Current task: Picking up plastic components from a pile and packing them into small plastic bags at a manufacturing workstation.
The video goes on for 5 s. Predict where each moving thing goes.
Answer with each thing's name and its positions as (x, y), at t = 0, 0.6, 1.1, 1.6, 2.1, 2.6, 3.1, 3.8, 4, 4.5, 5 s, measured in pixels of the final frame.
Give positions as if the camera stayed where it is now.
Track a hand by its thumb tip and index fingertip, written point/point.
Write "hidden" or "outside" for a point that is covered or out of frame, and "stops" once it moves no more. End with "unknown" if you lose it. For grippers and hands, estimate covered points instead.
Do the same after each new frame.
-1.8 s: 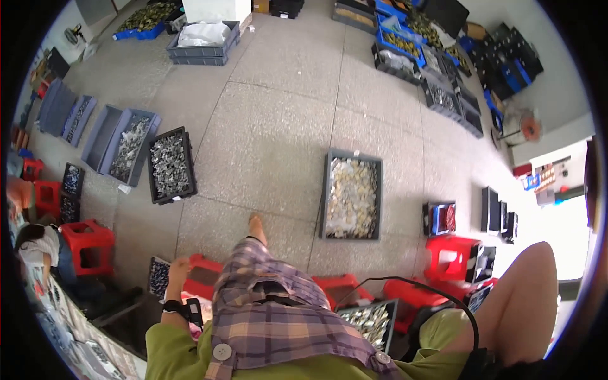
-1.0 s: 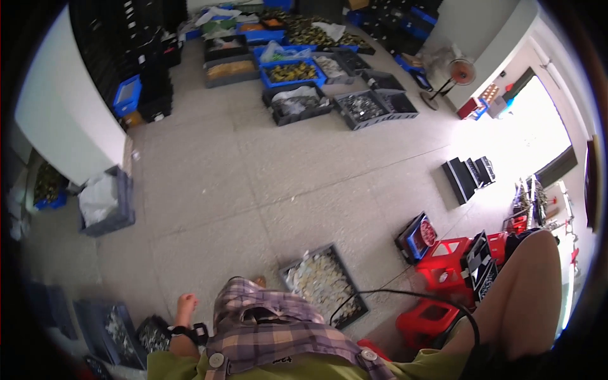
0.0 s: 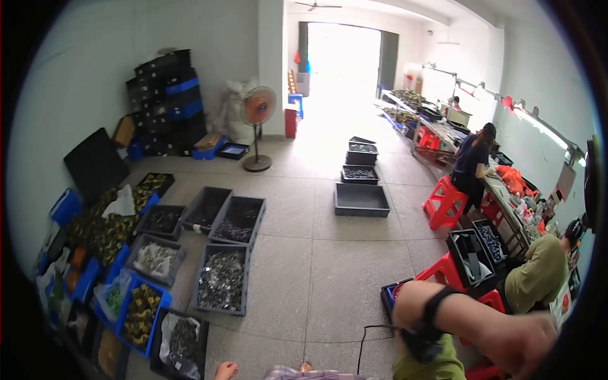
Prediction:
left hand: (233, 365)/(234, 366) (240, 233)/(242, 236) (262, 179)/(262, 182) (288, 132)/(288, 134) (286, 110)/(286, 112) (261, 91)/(261, 93) (250, 85)/(250, 85) (252, 88)/(251, 86) (253, 88)/(252, 86) (237, 81)/(237, 80) (237, 83)/(237, 82)

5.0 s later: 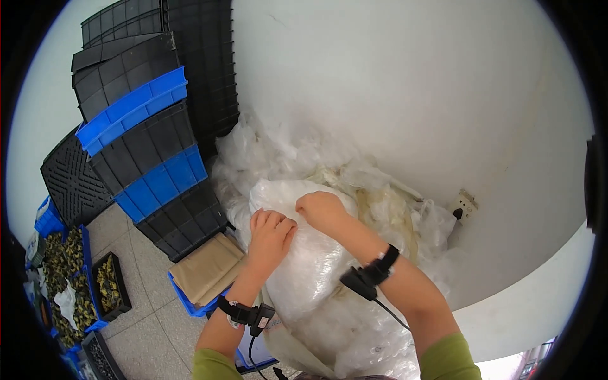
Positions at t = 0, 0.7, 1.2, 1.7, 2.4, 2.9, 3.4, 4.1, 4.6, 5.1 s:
small clear plastic bag: hidden (327, 157) (366, 216) (352, 219) (403, 220) (477, 353) outside hidden hidden hidden
left hand: (294, 230)/(293, 227) (298, 224)/(299, 219) (300, 226)/(301, 221) (302, 225)/(302, 216) (309, 210)/(300, 204) (397, 342)/(419, 276) (505, 377)/(506, 374) unknown
right hand: (296, 209)/(300, 207) (357, 127)/(354, 131) (308, 209)/(310, 208) (317, 178)/(320, 186) (425, 138)/(418, 152) (491, 365)/(484, 367) unknown

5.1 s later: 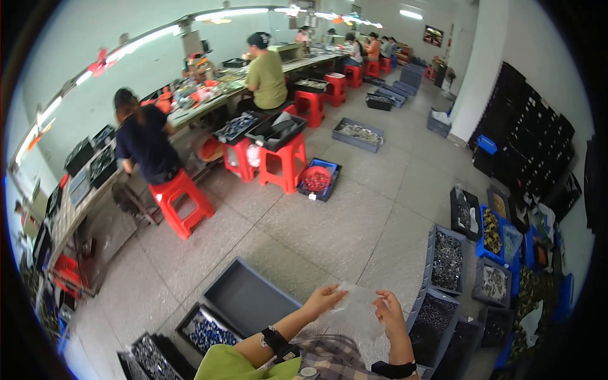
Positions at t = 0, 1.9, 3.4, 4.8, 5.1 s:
small clear plastic bag: (354, 310) (409, 85) (335, 64) (303, 64) (302, 61)
left hand: (345, 294)/(348, 296) (397, 82)/(400, 85) (333, 65)/(330, 64) (303, 64)/(298, 65) (303, 61)/(298, 63)
right hand: (372, 306)/(374, 299) (419, 83)/(416, 84) (339, 64)/(334, 61) (292, 59)/(291, 60) (298, 60)/(296, 61)

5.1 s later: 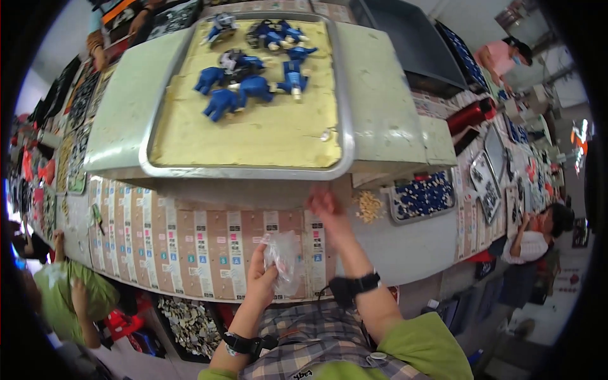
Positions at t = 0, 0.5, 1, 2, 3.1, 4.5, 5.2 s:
small clear plastic bag: (283, 258) (327, 246) (323, 255) (324, 253) (340, 241) (345, 245) (342, 248)
pile of small beige plastic parts: (368, 206) (368, 206) (362, 201) (364, 209) (364, 235) (336, 239) (336, 239)
left hand: (278, 268)/(266, 240) (300, 246)/(306, 223) (301, 252)/(306, 229) (303, 251)/(306, 228) (327, 237)/(329, 208) (315, 251)/(334, 224) (310, 254)/(324, 225)
right hand: (313, 204)/(313, 190) (369, 228)/(381, 210) (349, 215)/(359, 194) (358, 213)/(362, 205) (361, 215)/(360, 224) (376, 219)/(382, 212) (372, 224)/(379, 212)

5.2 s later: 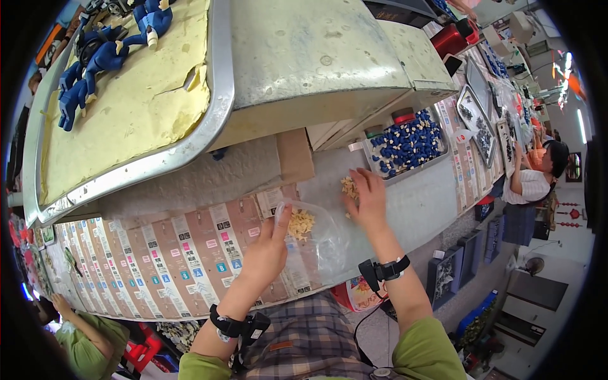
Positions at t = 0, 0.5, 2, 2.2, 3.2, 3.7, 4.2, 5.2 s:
small clear plastic bag: (315, 231) (316, 232) (310, 231) (302, 228) hidden hidden hidden hidden
small clear plastic bag: hidden hidden hidden hidden (196, 105) (147, 238) (139, 202) (138, 202)
pile of small dark blue plastic parts: hidden hidden hidden hidden (133, 107) (133, 107) (135, 114) (131, 135)
left hand: (279, 246)/(285, 207) (282, 245)/(290, 206) (280, 239)/(284, 201) (279, 238)/(282, 200) (221, 247)/(211, 228) (146, 254)/(140, 246) (136, 210)/(128, 207) (136, 206)/(129, 201)
right hand: (349, 191)/(354, 174) (341, 183)/(348, 184) (326, 224)/(327, 218) (309, 233)/(306, 224) (206, 111)/(199, 103) (130, 172)/(126, 157) (133, 109)/(130, 89) (113, 132)/(103, 112)

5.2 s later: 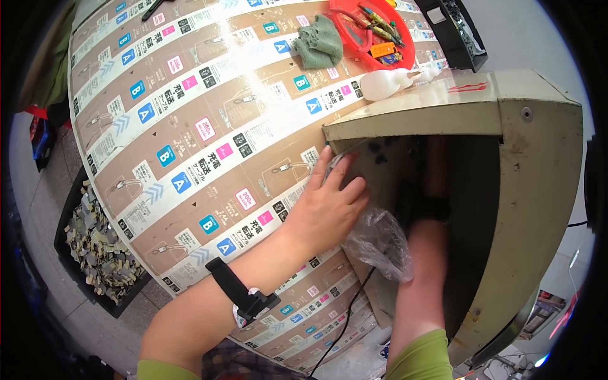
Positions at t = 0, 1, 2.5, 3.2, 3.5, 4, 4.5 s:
small clear plastic bag: (380, 242) (376, 240) (368, 237) (367, 236) (361, 230) (352, 218) (345, 209)
pile of small dark blue plastic parts: (404, 157) (396, 164) (407, 163) (415, 207) (409, 216) stops
left hand: (351, 209)/(357, 196) (348, 212)/(355, 193) (342, 211)/(350, 192) (343, 207)/(352, 190) (338, 200)/(348, 186) (335, 196)/(349, 177) (332, 188)/(347, 167)
right hand: (401, 115)/(421, 95) (411, 163)/(426, 150) (398, 161)/(411, 149) (423, 175)/(428, 167) (428, 243)/(438, 237) (428, 269)/(433, 262) (417, 272)/(424, 262)

